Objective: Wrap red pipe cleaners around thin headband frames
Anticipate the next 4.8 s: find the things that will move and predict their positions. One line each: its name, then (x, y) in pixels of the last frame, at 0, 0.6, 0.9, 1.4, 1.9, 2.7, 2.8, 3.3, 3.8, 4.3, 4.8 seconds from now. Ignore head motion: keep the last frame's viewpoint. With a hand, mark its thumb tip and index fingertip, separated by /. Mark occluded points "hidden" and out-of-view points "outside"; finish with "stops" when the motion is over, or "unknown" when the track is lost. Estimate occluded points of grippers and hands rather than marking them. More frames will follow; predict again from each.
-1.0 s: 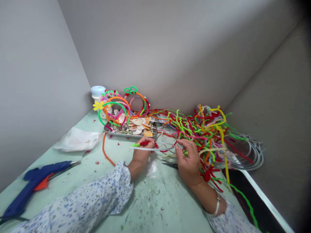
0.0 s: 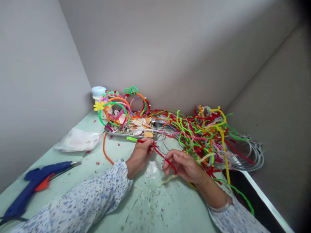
thin white headband frame with green tip: (163, 134) (164, 132) (167, 132) (168, 145) (172, 153) (173, 146) (173, 146) (174, 147) (175, 146) (177, 151) (179, 157)
red pipe cleaner: (168, 162) (174, 162) (175, 163) (176, 175) (174, 178) (173, 182) (174, 182) (175, 183) (183, 178) (192, 169) (184, 167)
left hand: (155, 141)/(153, 142) (153, 141)/(151, 141) (155, 143)/(153, 143) (163, 150)/(160, 151) (165, 152)/(160, 158) (165, 150)/(162, 156) (165, 151)/(162, 156) (166, 152)/(161, 158) (166, 150)/(159, 158) (165, 151)/(162, 158) (164, 151)/(159, 159)
right hand: (173, 154)/(167, 159) (175, 144)/(168, 149) (172, 137)/(168, 143) (166, 154)/(163, 149) (167, 155)/(164, 153) (167, 154)/(165, 152) (167, 155)/(165, 153) (167, 156)/(164, 154) (167, 154)/(166, 153) (167, 154)/(166, 153) (168, 155)/(165, 157)

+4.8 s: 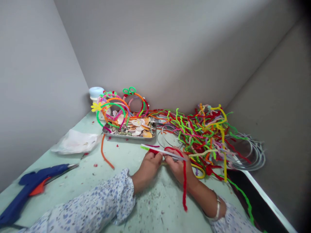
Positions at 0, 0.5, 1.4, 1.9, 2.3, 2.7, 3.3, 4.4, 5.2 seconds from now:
thin white headband frame with green tip: (179, 157) (175, 149) (176, 149) (172, 150) (171, 152) (172, 149) (172, 149) (174, 139) (179, 146)
red pipe cleaner: (185, 168) (178, 149) (171, 143) (166, 142) (167, 143) (172, 141) (173, 142) (170, 142) (164, 152)
left hand: (164, 152)/(159, 161) (164, 151)/(158, 161) (164, 149)/(162, 155) (161, 149)/(160, 153) (162, 152)/(158, 154) (162, 151)/(159, 153) (162, 152)/(158, 154) (164, 153)/(161, 154) (165, 151)/(162, 153)
right hand: (168, 156)/(164, 158) (167, 155)/(163, 153) (169, 153)/(168, 152) (168, 154)/(166, 153) (166, 157)/(164, 156) (168, 155)/(166, 154) (167, 156)/(165, 155) (166, 157)/(163, 152) (167, 154)/(164, 152)

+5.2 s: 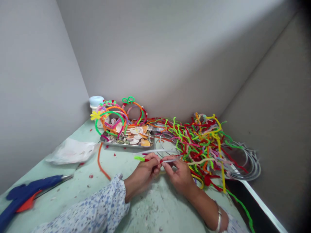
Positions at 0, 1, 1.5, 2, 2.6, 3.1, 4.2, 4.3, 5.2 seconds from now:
thin white headband frame with green tip: (176, 155) (181, 168) (179, 164) (175, 170) (171, 143) (168, 140) (172, 145) (172, 145) (174, 150)
red pipe cleaner: (161, 161) (159, 160) (160, 161) (161, 163) (172, 173) (169, 172) (172, 182) (172, 182) (175, 179)
left hand: (162, 160)/(159, 163) (160, 159)/(158, 162) (161, 161)/(160, 165) (161, 158)/(160, 163) (160, 159)/(160, 163) (157, 155)/(157, 158) (161, 160)/(160, 164) stops
right hand: (164, 163)/(162, 161) (162, 160)/(161, 163) (165, 163)/(165, 168) (164, 158)/(164, 166) (169, 156)/(167, 158) (168, 166)/(165, 171) (165, 164)/(162, 160) (165, 164)/(163, 161) (165, 164)/(164, 163)

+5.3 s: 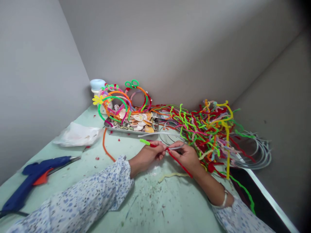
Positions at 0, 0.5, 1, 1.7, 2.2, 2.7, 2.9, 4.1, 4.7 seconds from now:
thin white headband frame with green tip: (180, 138) (181, 147) (183, 153) (181, 145) (183, 149) (170, 128) (166, 126) (171, 128) (177, 132)
red pipe cleaner: (180, 164) (187, 161) (191, 161) (189, 160) (194, 160) (181, 144) (175, 135) (183, 132) (194, 146)
pale yellow pipe cleaner: (173, 175) (173, 175) (173, 175) (173, 175) (173, 175) (173, 175) (166, 156) (231, 126) (231, 126)
left hand: (168, 146)/(165, 151) (168, 147)/(166, 152) (168, 147)/(167, 150) (167, 148)/(165, 154) (167, 149)/(166, 151) (159, 139)/(158, 140) (155, 136)/(154, 138) (159, 141)/(159, 143) (168, 148)/(167, 150)
right hand: (169, 150)/(168, 149) (168, 150)/(171, 150) (169, 148)/(171, 150) (170, 148)/(171, 153) (172, 149)/(172, 153) (169, 147)/(167, 148) (172, 148)/(168, 157) (172, 143)/(169, 141) (170, 147)/(170, 149)

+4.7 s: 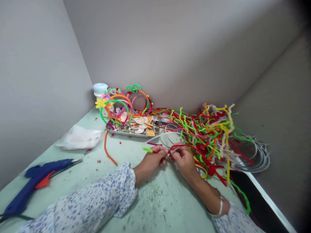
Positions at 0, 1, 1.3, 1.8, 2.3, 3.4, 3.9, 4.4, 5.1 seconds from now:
thin white headband frame with green tip: (178, 135) (178, 142) (178, 141) (181, 136) (179, 138) (179, 140) (180, 139) (181, 146) (181, 141)
red pipe cleaner: (194, 149) (194, 156) (194, 159) (187, 144) (181, 140) (170, 151) (169, 151) (168, 151) (170, 152)

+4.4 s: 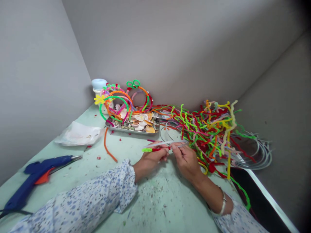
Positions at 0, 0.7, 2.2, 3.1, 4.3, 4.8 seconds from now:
thin white headband frame with green tip: (182, 143) (182, 138) (182, 143) (181, 142) (176, 129) (173, 127)
red pipe cleaner: (168, 148) (170, 149) (168, 148) (171, 151) (176, 150) (182, 157)
left hand: (170, 150)/(169, 151) (171, 150)/(168, 152) (169, 148)/(169, 151) (170, 147)/(169, 153) (164, 143)/(161, 145) (159, 139)/(158, 141)
right hand: (174, 147)/(170, 151) (174, 146)/(171, 154) (172, 146)/(171, 154) (175, 146)/(173, 149) (192, 136)/(184, 136) (174, 157)/(170, 159)

